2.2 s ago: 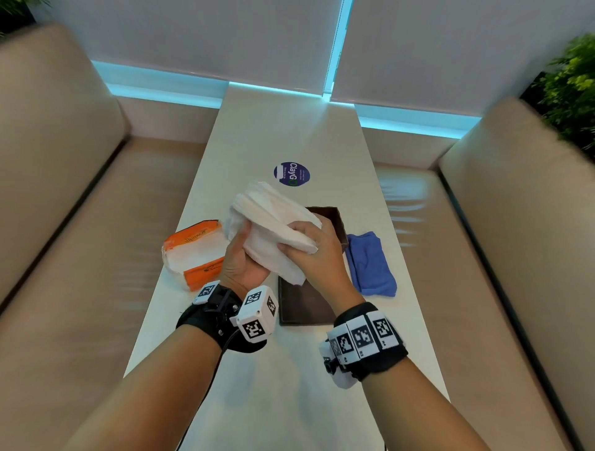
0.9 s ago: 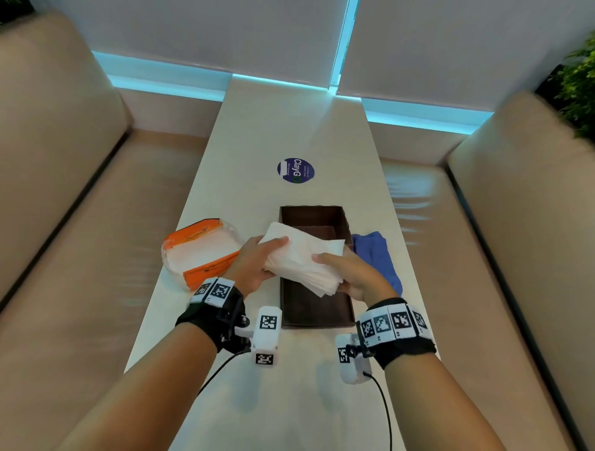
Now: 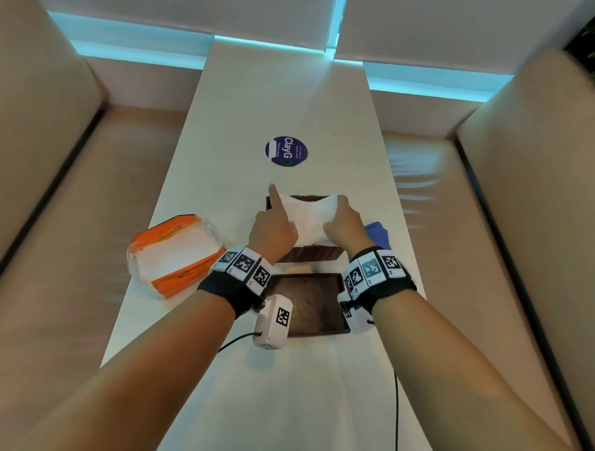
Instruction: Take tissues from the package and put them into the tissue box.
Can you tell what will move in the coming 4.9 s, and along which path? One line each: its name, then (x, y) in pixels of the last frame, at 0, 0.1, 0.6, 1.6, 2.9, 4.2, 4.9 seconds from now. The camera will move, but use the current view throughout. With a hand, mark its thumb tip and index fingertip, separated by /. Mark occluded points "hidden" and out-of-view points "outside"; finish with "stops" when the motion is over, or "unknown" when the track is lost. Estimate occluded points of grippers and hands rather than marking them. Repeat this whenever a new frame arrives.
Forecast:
stack of white tissues: (177, 252) (177, 252) (177, 252) (177, 252) (177, 252) (203, 203) (279, 237)
orange tissue package: (177, 256) (177, 256) (177, 256) (177, 256) (177, 256) (150, 273) (117, 289)

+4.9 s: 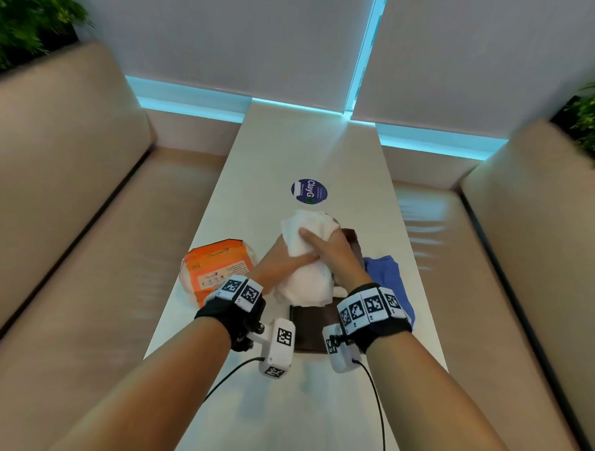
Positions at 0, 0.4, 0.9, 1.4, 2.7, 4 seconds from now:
stack of white tissues: (308, 258) (312, 255) (288, 224) (276, 226) (282, 240) (309, 245)
left hand: (319, 248)/(305, 228) (316, 259)/(305, 225) (287, 221)/(294, 209) (288, 233)/(291, 216) (291, 241)/(298, 228) (286, 227)/(297, 230)
right hand: (300, 230)/(318, 216) (327, 234)/(329, 225) (312, 242)/(331, 217) (294, 236)/(307, 229) (291, 242)/(303, 225) (316, 231)/(347, 222)

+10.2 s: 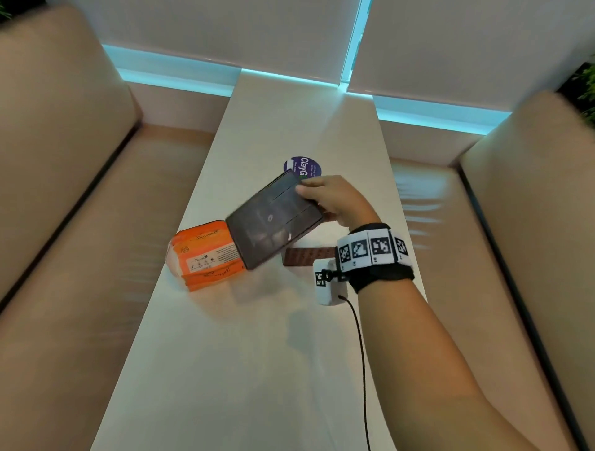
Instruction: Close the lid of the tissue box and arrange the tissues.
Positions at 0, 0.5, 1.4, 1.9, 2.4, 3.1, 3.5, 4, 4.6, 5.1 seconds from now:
brown woven tissue box: (310, 251) (310, 251) (310, 251) (310, 251) (310, 251) (310, 251) (317, 239) (317, 239) (320, 212) (320, 234)

